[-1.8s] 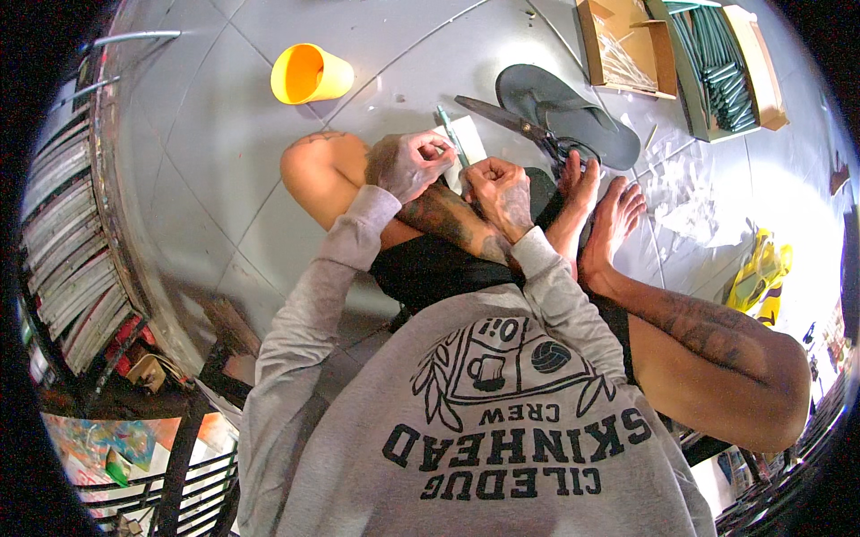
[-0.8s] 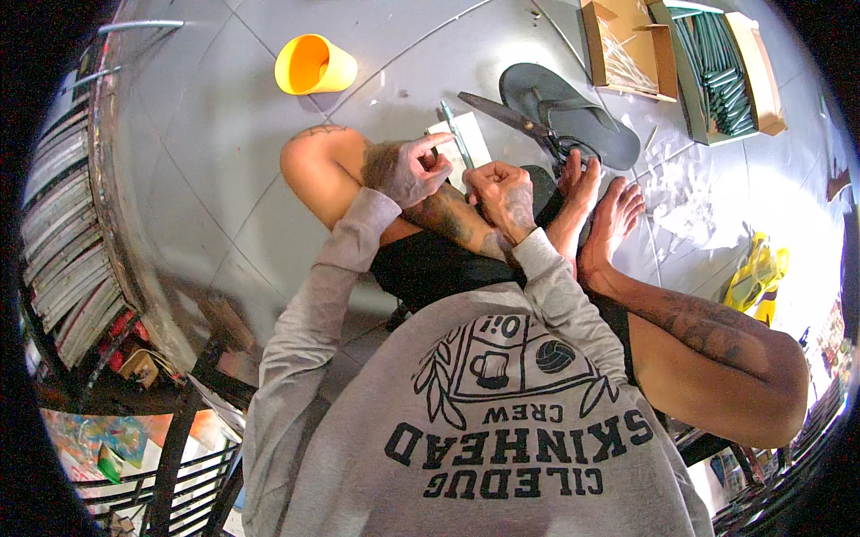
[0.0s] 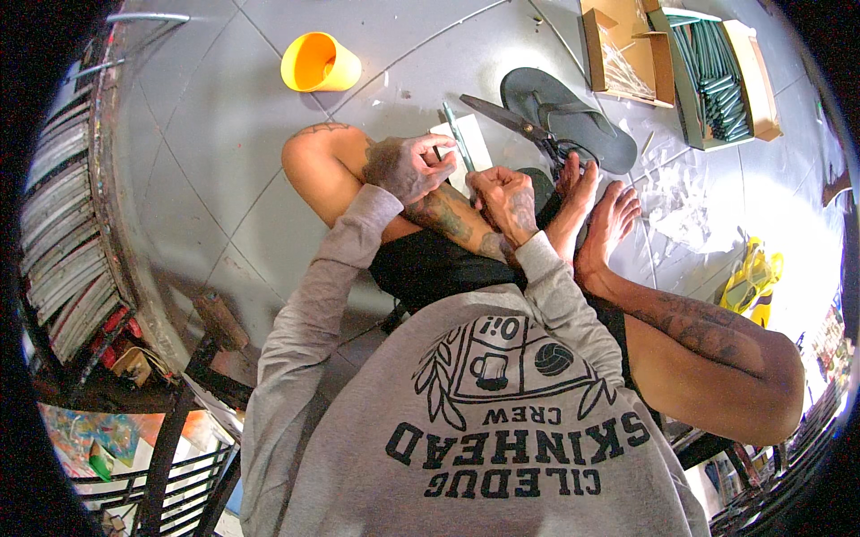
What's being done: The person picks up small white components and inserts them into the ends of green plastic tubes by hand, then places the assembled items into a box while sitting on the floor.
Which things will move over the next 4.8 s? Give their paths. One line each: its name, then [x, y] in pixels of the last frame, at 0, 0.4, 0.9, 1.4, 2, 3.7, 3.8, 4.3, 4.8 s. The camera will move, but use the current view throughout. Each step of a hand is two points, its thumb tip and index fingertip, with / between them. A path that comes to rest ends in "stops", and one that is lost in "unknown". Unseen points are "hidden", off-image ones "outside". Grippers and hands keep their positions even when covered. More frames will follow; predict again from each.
left hand: [456, 160]/[453, 146] [464, 156]/[458, 153] [467, 153]/[458, 152] [450, 157]/[453, 146] [444, 135]/[440, 134] [444, 140]/[442, 137] [445, 140]/[442, 138] [447, 142]/[442, 139] [454, 136]/[439, 126]
right hand: [473, 176]/[477, 189] [469, 168]/[472, 181] [469, 172]/[472, 183] [470, 172]/[474, 182] [476, 177]/[482, 185] [481, 194]/[492, 202] [481, 194]/[492, 202] [479, 195]/[495, 206] [479, 200]/[497, 209]

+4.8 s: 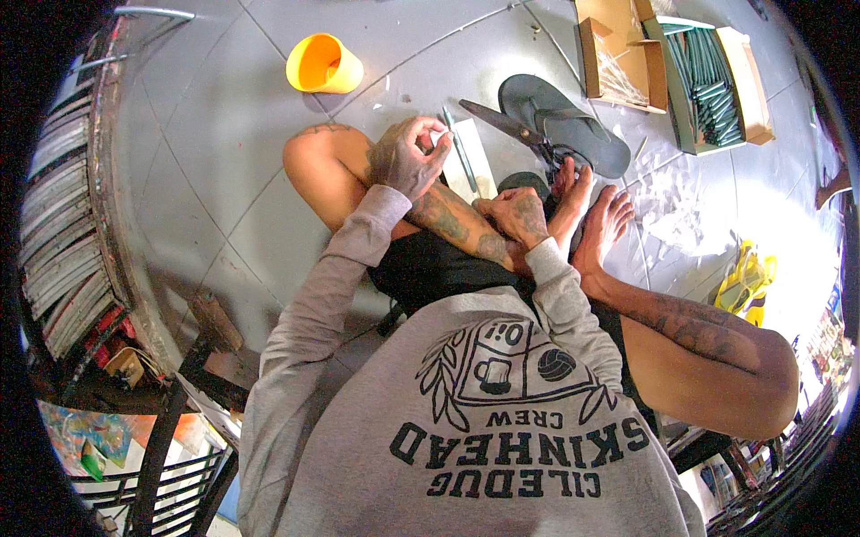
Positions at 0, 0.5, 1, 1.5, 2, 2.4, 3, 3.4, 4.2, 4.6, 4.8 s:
green pen with white lettering: [461, 152] [463, 155] [461, 143] [553, 110] [658, 97] [738, 132] [772, 247] [812, 268] [818, 361] hidden hidden
left hand: [453, 140]/[438, 130] [455, 128]/[431, 119] [467, 114]/[450, 113] [578, 68]/[555, 54] [703, 23]/[667, 22] [813, 123]/[754, 49] [830, 234]/[792, 210] unknown
right hand: [476, 203]/[493, 212] [483, 210]/[501, 209] [570, 181]/[571, 171] [552, 104]/[535, 108] [646, 158]/[608, 133] [704, 240]/[685, 160] [717, 328]/[723, 256] [730, 358]/[778, 303] [749, 399]/[723, 370] unknown

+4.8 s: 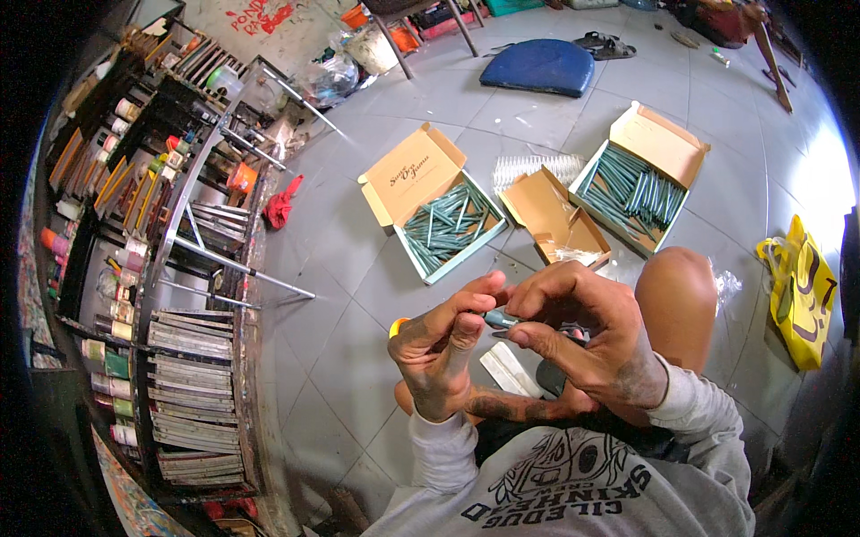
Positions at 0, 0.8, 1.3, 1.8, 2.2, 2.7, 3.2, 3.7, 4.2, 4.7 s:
green pen with white lettering: [505, 320] [520, 328] [526, 326] [523, 319] [526, 326] [526, 350] [506, 337] [480, 319] [461, 309] [436, 302]
left hand: [474, 321]/[483, 299] [510, 324]/[516, 307] [498, 323]/[508, 307] [507, 305]/[515, 294] [499, 297]/[511, 286] [478, 292]/[499, 287] [446, 281]/[474, 279] [411, 265]/[438, 261] [383, 265]/[406, 255] [344, 267]/[358, 249]
right hand: [522, 347]/[528, 311] [532, 342]/[535, 319] [539, 338]/[539, 303] [544, 342]/[550, 313] [547, 323]/[544, 309] [547, 348]/[540, 336] [539, 363]/[532, 349] [540, 375]/[529, 353] [544, 382]/[530, 361] [557, 383]/[536, 359]

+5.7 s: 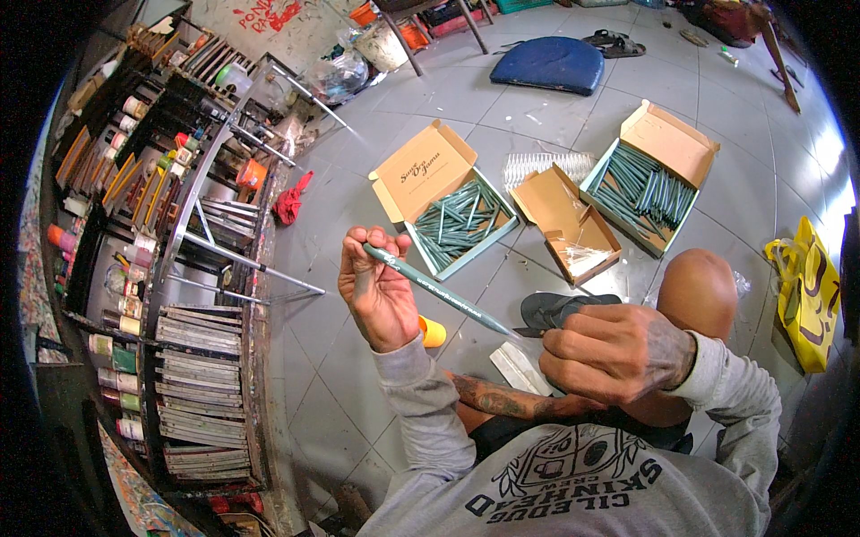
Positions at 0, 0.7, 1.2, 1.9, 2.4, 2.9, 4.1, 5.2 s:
green pen with white lettering: [438, 291] [431, 281] [434, 273] hidden hidden hidden hidden hidden
green pen: hidden hidden hidden hidden hidden hidden [593, 309] [514, 371]
clear transfer film strip: [528, 348] [520, 342] [516, 334] hidden hidden hidden hidden hidden
left hand: [349, 251]/[363, 237] [356, 244]/[366, 232] [373, 240]/[380, 229] [402, 240]/[406, 239] [416, 244]/[411, 242] [573, 313]/[572, 308] [580, 313]/[581, 337] [492, 362]/[495, 364]
right hand: [574, 378]/[553, 355] [575, 382]/[552, 358] [577, 382]/[558, 362] [733, 249]/[730, 253] [703, 315]/[711, 318] [677, 241]/[678, 237] [611, 319]/[611, 307] [536, 377]/[539, 379]

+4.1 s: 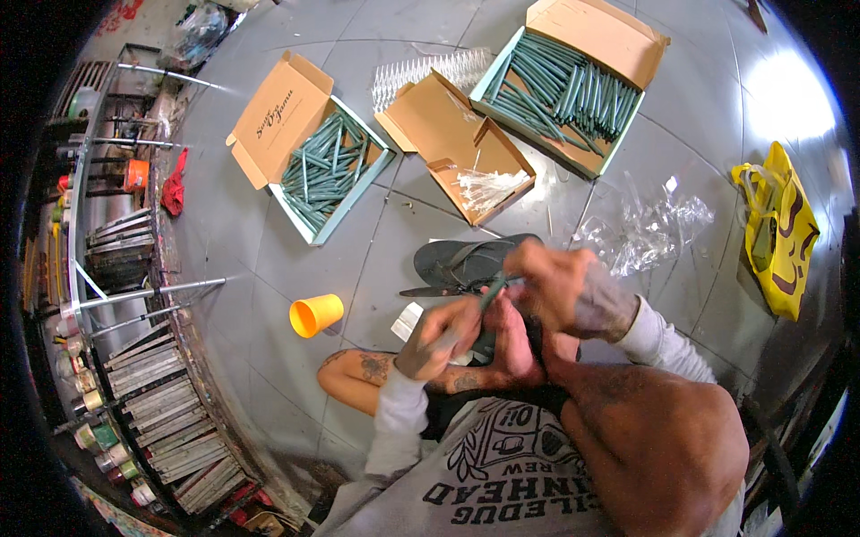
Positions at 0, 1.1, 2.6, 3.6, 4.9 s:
green pen: [492, 293] [418, 342] [412, 326] [412, 327] hidden
left hand: [471, 306]/[482, 328] [393, 339]/[400, 336] [405, 310]/[406, 313] [407, 316]/[404, 309] [429, 310]/[417, 294]
right hand: [520, 306]/[518, 287] [448, 348]/[456, 344] [439, 344]/[431, 332] [437, 345]/[430, 334] [630, 255]/[628, 246]

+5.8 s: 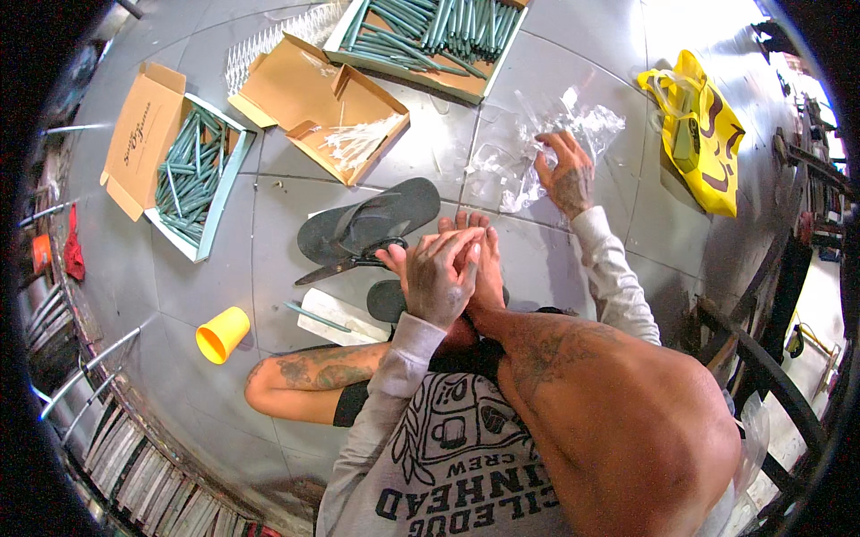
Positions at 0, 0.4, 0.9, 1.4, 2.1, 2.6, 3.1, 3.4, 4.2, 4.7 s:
small clear film piece: hidden [547, 149] [560, 143] [546, 159] [539, 177] [501, 198] [475, 194] hidden hidden hidden
left hand: [478, 248]/[476, 234] [526, 202]/[525, 173] [554, 206]/[551, 172] [471, 187]/[468, 174] [534, 186]/[530, 173] [472, 197]/[477, 194] [446, 209]/[437, 199] [194, 373]/[196, 313] [235, 371]/[245, 345] [398, 203]/[401, 200]
right hand: [539, 160]/[537, 146] [545, 146]/[548, 141] [572, 147]/[571, 150] [557, 160]/[556, 154] [549, 168]/[545, 169] [521, 187]/[516, 180] [511, 193]/[501, 182] [378, 313]/[355, 279] [286, 322]/[295, 307] [513, 164]/[509, 158]

